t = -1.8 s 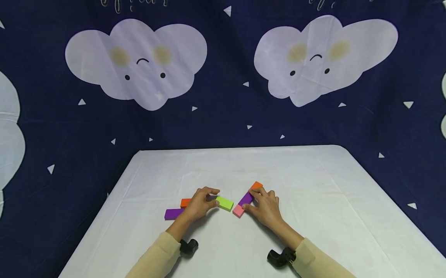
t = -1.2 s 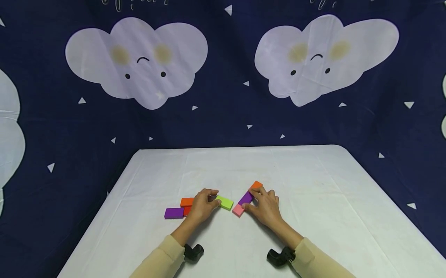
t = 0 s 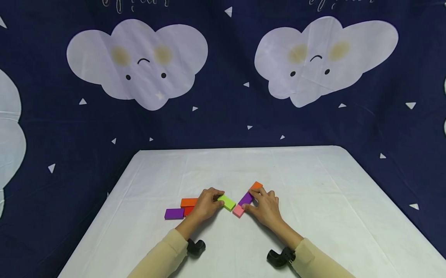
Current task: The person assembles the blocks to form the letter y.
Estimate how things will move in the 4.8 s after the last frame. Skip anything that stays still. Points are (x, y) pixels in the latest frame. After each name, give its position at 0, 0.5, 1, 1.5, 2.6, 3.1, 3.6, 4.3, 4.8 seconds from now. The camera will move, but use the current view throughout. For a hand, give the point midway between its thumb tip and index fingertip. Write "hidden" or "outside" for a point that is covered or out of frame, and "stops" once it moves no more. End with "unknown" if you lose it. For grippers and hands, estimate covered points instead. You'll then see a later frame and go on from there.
purple block: (174, 214) (174, 214) (174, 214) (174, 214) (174, 214) (175, 213) (174, 214) (177, 204) (196, 193)
left hand: (224, 198) (226, 198) (227, 197) (226, 195) (179, 203) (172, 212) (171, 214) (174, 203) (193, 192)

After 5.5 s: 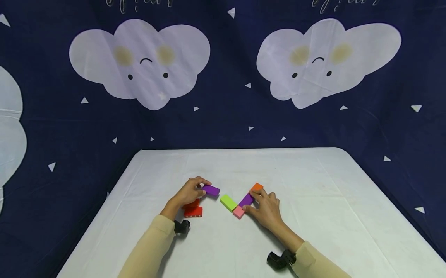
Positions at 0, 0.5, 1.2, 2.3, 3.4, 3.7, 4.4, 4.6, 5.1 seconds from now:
left hand: (208, 189) (211, 191) (211, 187) (214, 186) (216, 187) (216, 187) (207, 184) (200, 187) (187, 199)

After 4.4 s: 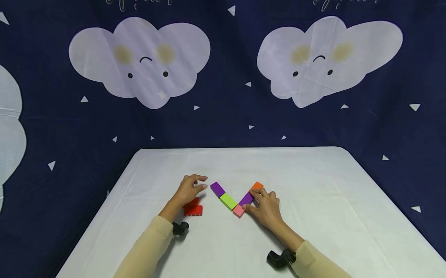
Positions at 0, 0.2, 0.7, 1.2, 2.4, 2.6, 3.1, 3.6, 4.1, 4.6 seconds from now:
orange block: (193, 202) (193, 202) (193, 202) (191, 202) (188, 198) (193, 199) (210, 209) (221, 214) (226, 221) (228, 222)
left hand: (207, 183) (200, 186) (188, 198) (185, 201) (184, 199) (188, 201) (206, 212) (217, 218) (224, 225) (224, 226)

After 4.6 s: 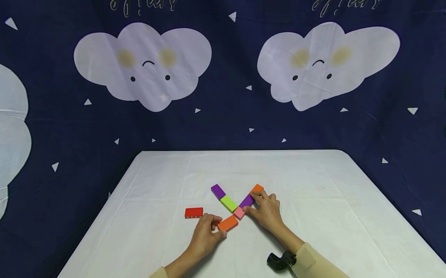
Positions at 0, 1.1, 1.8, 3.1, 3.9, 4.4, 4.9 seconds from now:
left hand: (224, 228) (226, 226) (227, 227) (230, 227) (203, 210) (195, 211) (194, 214)

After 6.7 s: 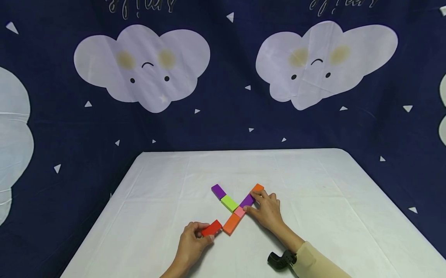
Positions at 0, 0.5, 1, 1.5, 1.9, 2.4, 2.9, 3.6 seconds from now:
red block: (212, 229) (216, 237) (216, 238) (217, 238) (217, 239) (217, 239) (219, 241) (220, 241)
left hand: (212, 233) (217, 241) (218, 240) (216, 238) (216, 238) (216, 239) (219, 242) (221, 243)

